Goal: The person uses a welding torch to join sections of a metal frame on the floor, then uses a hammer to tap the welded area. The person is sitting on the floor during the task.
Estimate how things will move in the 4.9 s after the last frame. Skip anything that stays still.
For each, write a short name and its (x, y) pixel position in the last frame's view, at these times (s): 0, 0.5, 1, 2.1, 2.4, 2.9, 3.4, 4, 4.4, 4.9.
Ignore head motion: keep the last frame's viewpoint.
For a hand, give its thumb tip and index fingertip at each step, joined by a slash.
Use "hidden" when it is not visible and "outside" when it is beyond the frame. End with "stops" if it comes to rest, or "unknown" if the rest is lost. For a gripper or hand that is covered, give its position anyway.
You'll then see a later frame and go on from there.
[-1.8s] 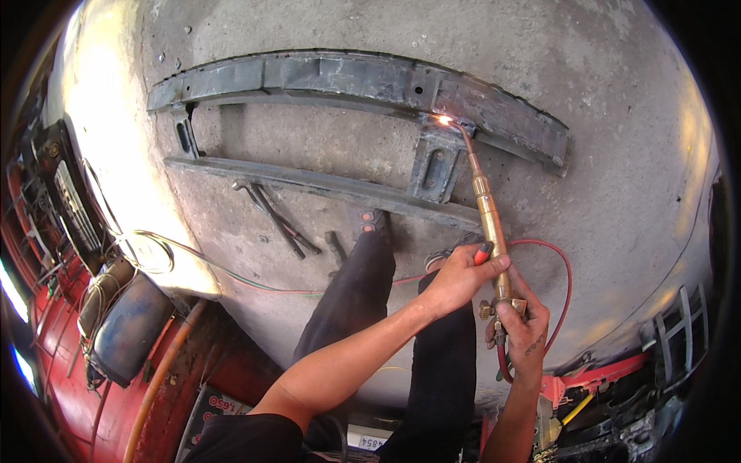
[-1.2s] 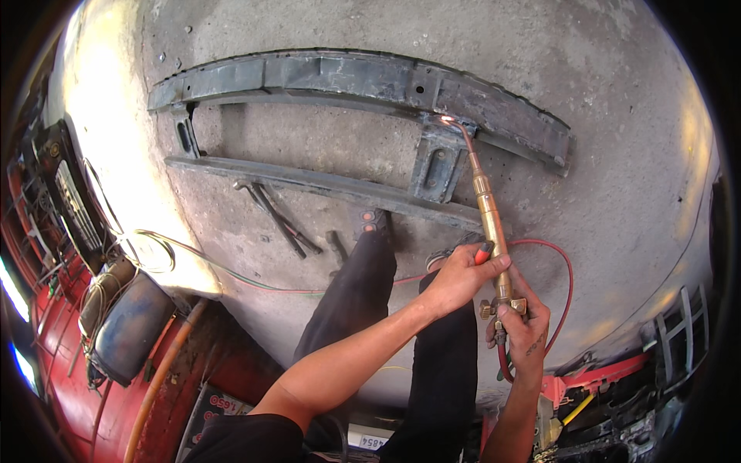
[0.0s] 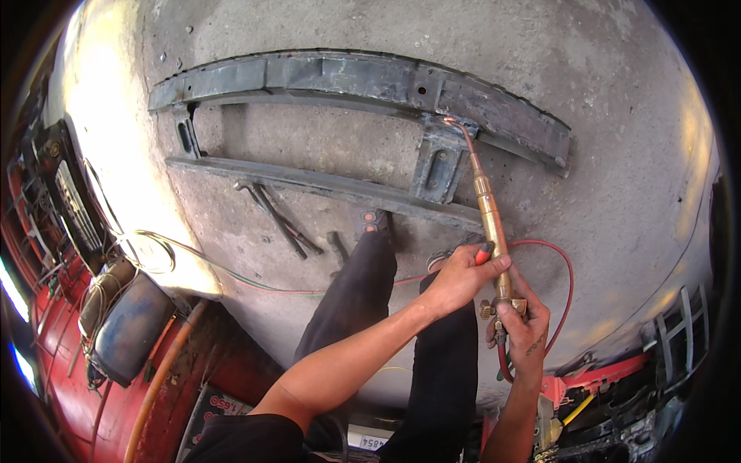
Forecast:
brass welding torch: (492, 220) (491, 219) (490, 219) (558, 219) (556, 215) (578, 221) (563, 205) (551, 197) stops
red lighter: (484, 252) (484, 253) (483, 252) (502, 283) (504, 283) (491, 270) (353, 232) (290, 219) stops
ball-peen hammer: (271, 213) (271, 213) (271, 213) (271, 213) (271, 213) (271, 213) (271, 213) (271, 213) (276, 246) (303, 310)
steel chisel: (292, 227) (292, 227) (292, 227) (292, 227) (292, 227) (292, 227) (292, 227) (292, 227) (271, 246) (305, 317)
left hand: (506, 258)/(499, 274) (507, 256)/(497, 271) (502, 257)/(493, 272) (517, 287)/(505, 284) (515, 290)/(507, 279) (502, 275)/(501, 256) (364, 232)/(360, 228) (296, 229)/(291, 226) (296, 271)/(297, 270) (317, 382)/(318, 359)
right hand: (503, 304)/(509, 265) (502, 306)/(509, 265) (497, 306)/(505, 264) (522, 309)/(548, 267) (526, 294)/(546, 264) (553, 267)/(553, 262) (537, 234)/(547, 216) (520, 268)/(524, 239) (392, 281)/(389, 261) (299, 314)/(337, 271)

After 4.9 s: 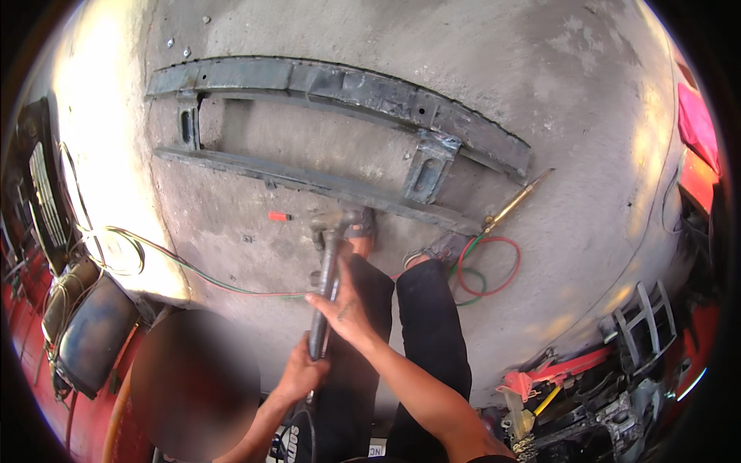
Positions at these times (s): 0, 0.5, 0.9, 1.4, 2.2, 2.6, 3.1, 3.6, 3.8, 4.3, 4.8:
ball-peen hammer: (326, 284) (452, 311) (446, 322) (446, 324) (468, 361) (486, 299) (515, 223) (500, 147) (533, 126) (588, 96) (557, 107)
steel chisel: (321, 295) (415, 305) (427, 309) (436, 323) (460, 355) (488, 290) (513, 208) (497, 132) (529, 101) (575, 69) (555, 82)
gray metal bumper frame: (357, 90) (357, 90) (357, 90) (346, 91) (380, 56) (380, 42) (378, 46) (378, 55) (388, 62) (384, 68) (360, 67)
left hand: (325, 363)/(323, 342) (385, 350)/(383, 331) (399, 349)/(390, 338) (346, 215)/(347, 178) (372, 62)/(376, 42) outside outside outside outside outside (485, 70)/(509, 57)
right hand: (311, 296)/(343, 256) (434, 307)/(436, 275) (423, 319)/(422, 302) (423, 331)/(419, 321) (433, 359)/(434, 340) (453, 293)/(448, 278) (470, 237)/(470, 229) (458, 162)/(453, 161) (487, 150)/(477, 149) (534, 124)/(524, 123) (526, 110)/(514, 108)

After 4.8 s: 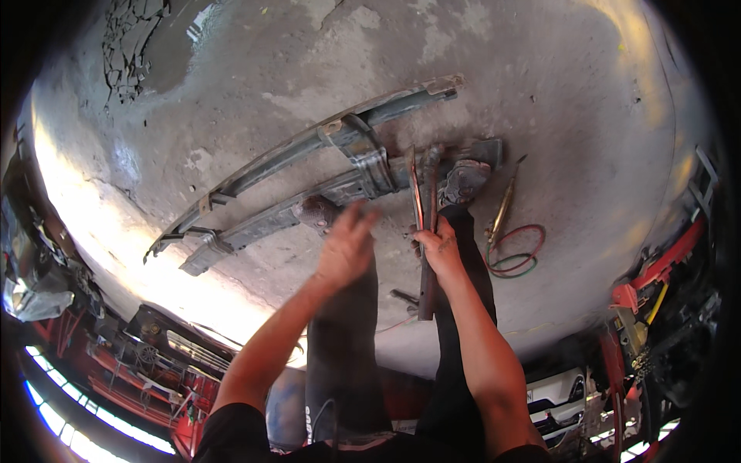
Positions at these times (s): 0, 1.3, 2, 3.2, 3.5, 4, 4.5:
ball-peen hammer: (431, 231) (455, 229) (484, 227) (527, 289) (520, 289) (475, 284) (612, 429)
steel chisel: (417, 208) (439, 104) (454, 89) (437, 175) (427, 180) (428, 170) (431, 166)
left hand: (371, 242)/(377, 210) (458, 114)/(438, 127) (474, 103)/(454, 117) (467, 183)/(459, 186) (462, 174)/(446, 185) (458, 163)/(444, 172) (455, 169)/(450, 163)
right hand: (418, 232)/(416, 221) (449, 235)/(444, 221) (470, 240)/(470, 223) (481, 321)/(483, 319) (475, 323)/(478, 322) (449, 299)/(452, 304) (639, 430)/(627, 420)

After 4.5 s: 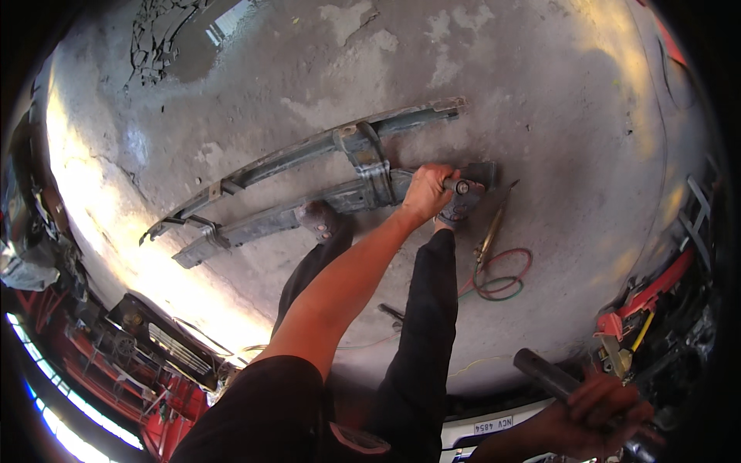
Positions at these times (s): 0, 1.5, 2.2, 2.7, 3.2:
ball-peen hammer: (602, 411) (551, 307) (519, 281) (464, 270) (418, 241)
steel chisel: (435, 181) (433, 192) (418, 194) (298, 186) (321, 172)
left hand: (457, 186)/(452, 180) (452, 190)/(448, 191) (446, 188)/(433, 195) (312, 166)/(316, 184) (329, 159)/(332, 177)
right hand: (630, 411)/(616, 401) (504, 332)/(502, 333) (486, 301)/(489, 310) (440, 308)/(450, 312) (401, 291)/(413, 296)

